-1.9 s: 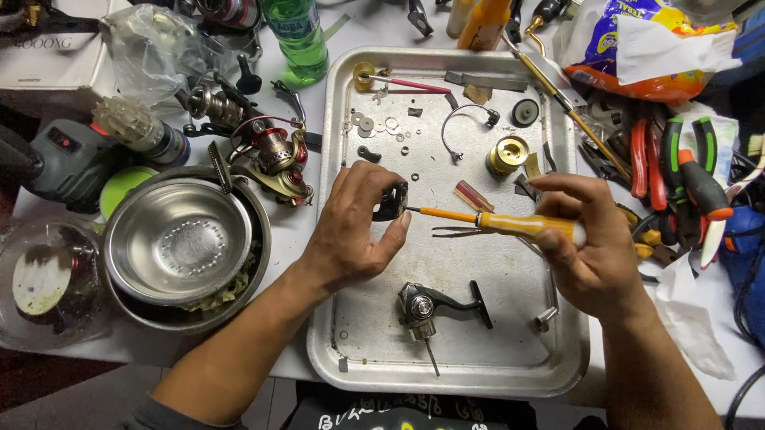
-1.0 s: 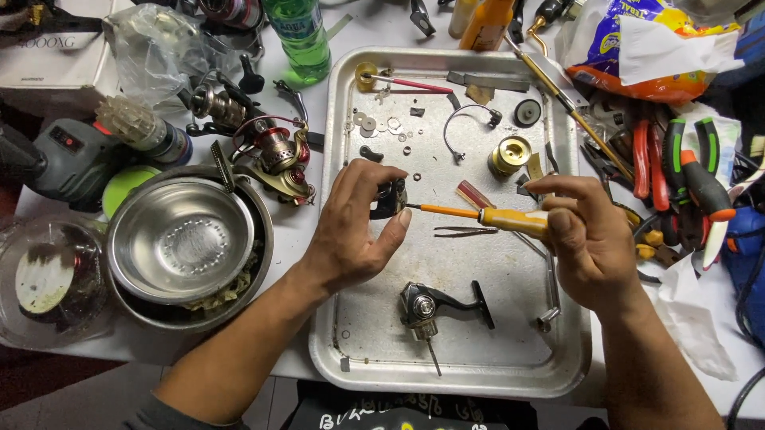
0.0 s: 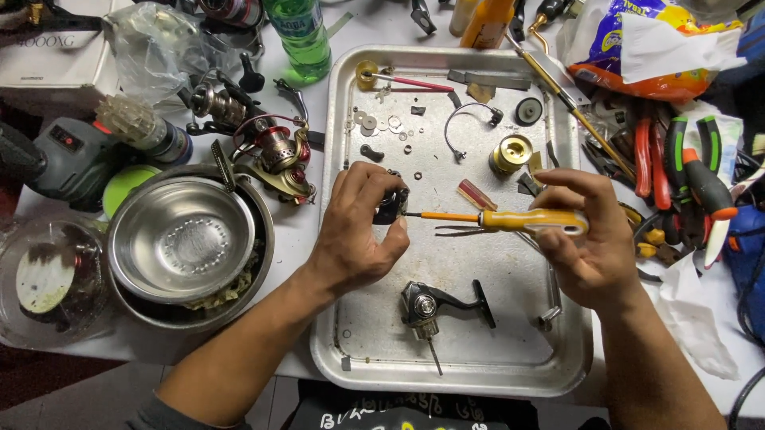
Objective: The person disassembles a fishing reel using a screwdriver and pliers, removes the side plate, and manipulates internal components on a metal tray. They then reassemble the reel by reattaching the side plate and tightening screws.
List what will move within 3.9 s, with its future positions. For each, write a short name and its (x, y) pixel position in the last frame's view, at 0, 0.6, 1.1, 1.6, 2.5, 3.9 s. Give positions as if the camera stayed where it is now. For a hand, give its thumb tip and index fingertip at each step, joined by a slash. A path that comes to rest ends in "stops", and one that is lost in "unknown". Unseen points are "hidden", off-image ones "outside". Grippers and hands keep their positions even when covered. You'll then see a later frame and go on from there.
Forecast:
yellow-handled screwdriver: (508, 220) (509, 220) (506, 213) (517, 204) (474, 224) (474, 256)
black reel rotor: (388, 205) (388, 203) (386, 200) (366, 211) (349, 222) (299, 215)
left hand: (401, 226)/(400, 191) (399, 220)/(398, 188) (400, 218)/(397, 183) (402, 206)/(405, 208) (339, 176)/(362, 195) (248, 165)/(307, 188)
right hand: (546, 233)/(545, 178) (527, 238)/(550, 180) (529, 229)/(524, 212) (548, 222)/(553, 201) (486, 239)/(479, 217) (386, 197)/(389, 190)

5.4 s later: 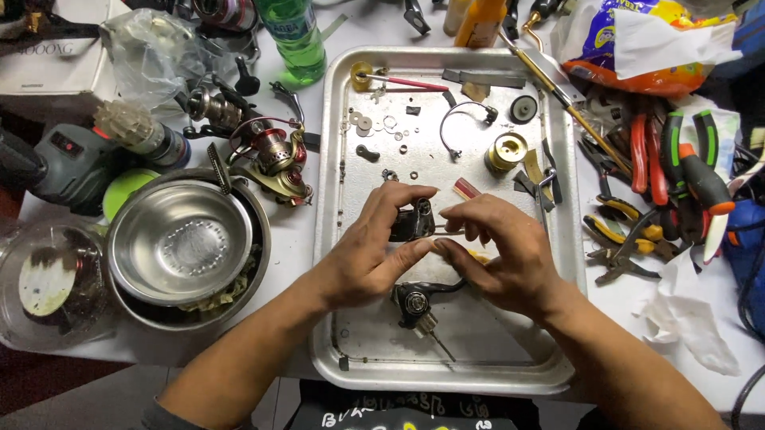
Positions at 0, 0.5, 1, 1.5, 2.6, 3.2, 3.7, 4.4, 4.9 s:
black reel rotor: (412, 222) (418, 227) (413, 222) (393, 216) (391, 236) (386, 225) (376, 210) (391, 225) (421, 247)
small black side cover: hidden hidden (427, 236) (431, 236) (432, 236) (435, 218) (456, 130) (463, 137) (463, 137)
left hand: (429, 244)/(434, 188) (435, 252)/(440, 198) (436, 254)/(434, 187) (420, 258)/(417, 192) (431, 261)/(421, 218) (423, 246)/(413, 206) (410, 227)/(402, 179) (419, 246)/(413, 208) (442, 268)/(447, 217)
right hand: (441, 241)/(444, 212) (435, 240)/(433, 222) (439, 238)/(437, 234) (449, 240)/(447, 250) (443, 256)/(440, 226) (440, 228)/(439, 206) (471, 141)/(481, 125) (466, 210)/(465, 207) (444, 240)/(439, 233)

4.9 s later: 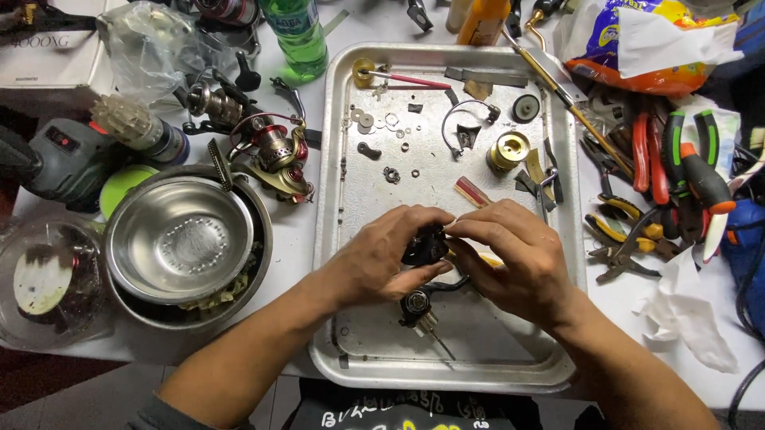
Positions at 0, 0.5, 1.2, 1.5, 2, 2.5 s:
black reel rotor: (424, 245) (427, 248) (430, 245) (420, 246) (413, 246) (402, 239)
small metal spring pin: hidden hidden (449, 228) (451, 230) (452, 232) (468, 223)
left hand: (445, 267)/(451, 215) (445, 268)/(451, 216) (451, 261)/(458, 217) (447, 253)/(453, 223) (440, 240)/(455, 232) (434, 234)/(445, 226)
right hand: (448, 238)/(444, 231) (450, 232)/(447, 231) (455, 227)/(458, 224) (456, 225)/(461, 221) (460, 229)/(457, 223) (477, 214)/(470, 215)

